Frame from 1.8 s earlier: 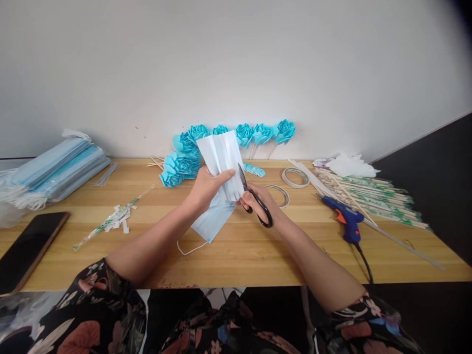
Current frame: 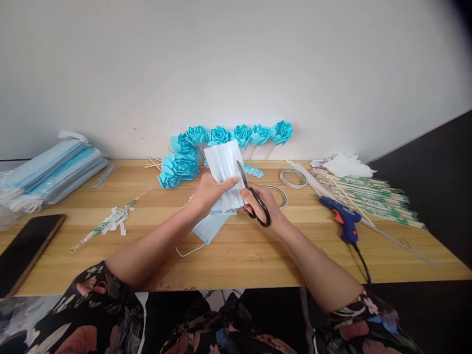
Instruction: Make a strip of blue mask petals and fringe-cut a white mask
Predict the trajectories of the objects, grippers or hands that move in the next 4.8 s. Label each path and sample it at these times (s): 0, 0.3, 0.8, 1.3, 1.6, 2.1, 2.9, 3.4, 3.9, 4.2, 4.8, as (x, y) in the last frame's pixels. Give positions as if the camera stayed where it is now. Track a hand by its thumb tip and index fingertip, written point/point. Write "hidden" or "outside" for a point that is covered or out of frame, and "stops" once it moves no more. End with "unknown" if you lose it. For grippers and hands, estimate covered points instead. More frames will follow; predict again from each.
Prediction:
white-faced pleated mask: (226, 171) (225, 171) (223, 178) (227, 184) (229, 186) (230, 187) (231, 187) (231, 187) (229, 189) (227, 191) (232, 196)
left hand: (241, 179)/(235, 176) (240, 178)/(235, 176) (232, 167)/(228, 168) (236, 173)/(231, 173) (238, 177)/(233, 177) (239, 178)/(234, 178) (239, 177)/(235, 176) (239, 177)/(235, 176) (234, 170)/(230, 171) (234, 170)/(227, 174) (240, 178)/(234, 179)

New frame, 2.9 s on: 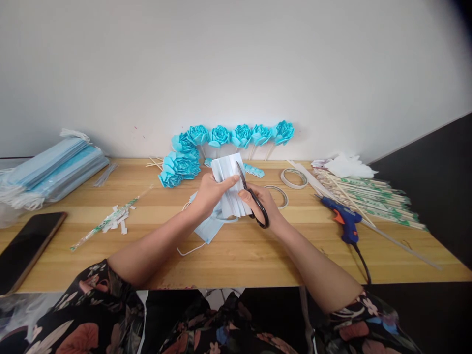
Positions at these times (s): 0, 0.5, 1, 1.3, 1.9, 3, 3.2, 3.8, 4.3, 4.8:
white-faced pleated mask: (232, 187) (232, 187) (230, 188) (228, 190) (233, 195) stops
right hand: (235, 191)/(248, 201) (235, 191)/(249, 202) (234, 192)/(248, 203) (239, 194)/(244, 203) (242, 190)/(245, 201) (241, 189)/(250, 201) (239, 190)/(249, 202) (238, 190)/(251, 203) (238, 190)/(250, 203) (248, 187)/(249, 202)

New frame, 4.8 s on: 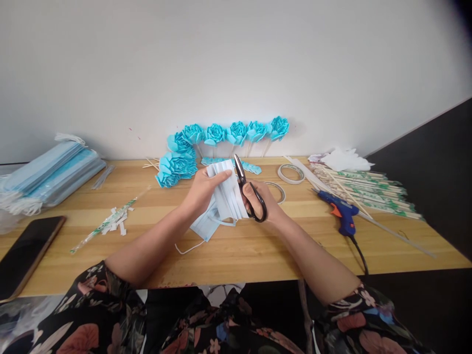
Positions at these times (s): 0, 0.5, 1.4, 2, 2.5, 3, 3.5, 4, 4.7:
black-handled scissors: (249, 191) (252, 190) (284, 169) (283, 169) (278, 171) (277, 171) (269, 172) (270, 164) (270, 169)
white-faced pleated mask: (228, 192) (227, 188) (260, 166) (260, 166) (255, 170) (255, 171) (240, 172) (242, 163) (236, 172)
blue mask edge strip with ear loop: (223, 222) (223, 222) (241, 219) (135, 136) (92, 191) (102, 206) stops
left hand: (234, 171)/(228, 174) (231, 169)/(234, 162) (236, 221)/(243, 220) (110, 100)/(105, 95) (101, 164)/(101, 162) (135, 202)/(141, 193) (240, 172)/(242, 171) (231, 157)/(226, 163) (222, 157)/(217, 171)
right hand: (242, 184)/(246, 199) (238, 191)/(231, 186) (264, 169)/(262, 155) (265, 169)/(262, 157) (259, 172)/(256, 160) (260, 171)/(257, 160) (245, 176)/(241, 159) (249, 162)/(248, 153) (252, 167)/(252, 156)

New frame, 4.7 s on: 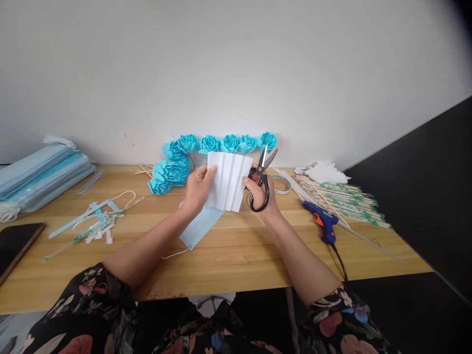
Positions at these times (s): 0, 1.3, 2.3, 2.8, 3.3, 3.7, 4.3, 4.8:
black-handled scissors: (260, 179) (250, 184) (263, 178) (262, 178) (263, 178) (252, 182) stops
white-faced pleated mask: (228, 181) (213, 180) (226, 182) (224, 181) (228, 183) (223, 177) (223, 174) (221, 184)
left hand: (215, 167)/(210, 179) (199, 156)/(200, 165) (212, 163)/(208, 174) (213, 165)/(210, 175) (215, 167)/(213, 176) (206, 161)/(206, 169) (203, 158)/(202, 169) (77, 216)/(66, 199)
right hand: (243, 177)/(243, 166) (235, 185)/(236, 174) (247, 177)/(249, 165) (252, 171)/(248, 164) (248, 176)/(251, 164) (241, 177)/(236, 172) unknown

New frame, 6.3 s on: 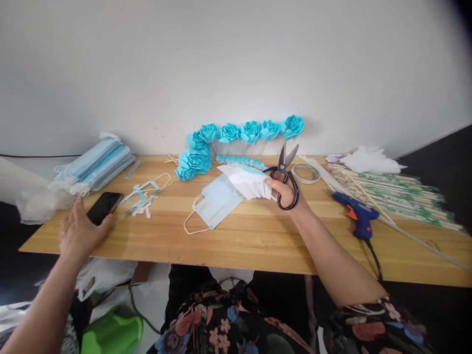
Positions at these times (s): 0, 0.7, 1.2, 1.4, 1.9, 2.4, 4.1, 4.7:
white-faced pleated mask: (248, 181) (249, 181) (249, 181) (249, 181) (250, 182) (250, 181) (252, 167) (252, 182)
black smartphone: (102, 208) (88, 221) (88, 221) (97, 212) (93, 218) stops
left hand: (116, 210)/(81, 197) (160, 193)/(156, 182) (129, 189)/(133, 187) (84, 209)/(75, 195) (105, 189)/(99, 175) (190, 185)/(195, 182) (239, 149)/(240, 156) (249, 162)/(243, 172)

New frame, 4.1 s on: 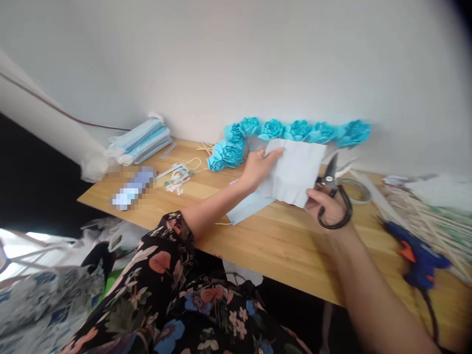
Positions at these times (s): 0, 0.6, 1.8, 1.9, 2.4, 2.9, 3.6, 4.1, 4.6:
black-handled scissors: (332, 191) (324, 192) (305, 244) (311, 242) (331, 230) stops
white-faced pleated mask: (294, 172) (289, 188) (273, 136) (281, 142) (321, 193) (306, 250) (297, 245) (303, 219) (283, 182)
left hand: (283, 149)/(281, 157) (290, 166)/(280, 175) (268, 113)/(266, 121) (275, 119)/(272, 126) (314, 165)/(300, 180) (253, 208)/(257, 200) (241, 205)/(245, 197) (253, 198)/(257, 188) (276, 170)/(275, 175)
right hand: (305, 189)/(307, 174) (314, 183)/(315, 173) (314, 241)/(304, 225) (318, 243)/(308, 225) (321, 194)/(323, 188) (309, 244)/(313, 249) (311, 240)/(308, 241) (316, 208)/(313, 213) (312, 166)/(303, 184)

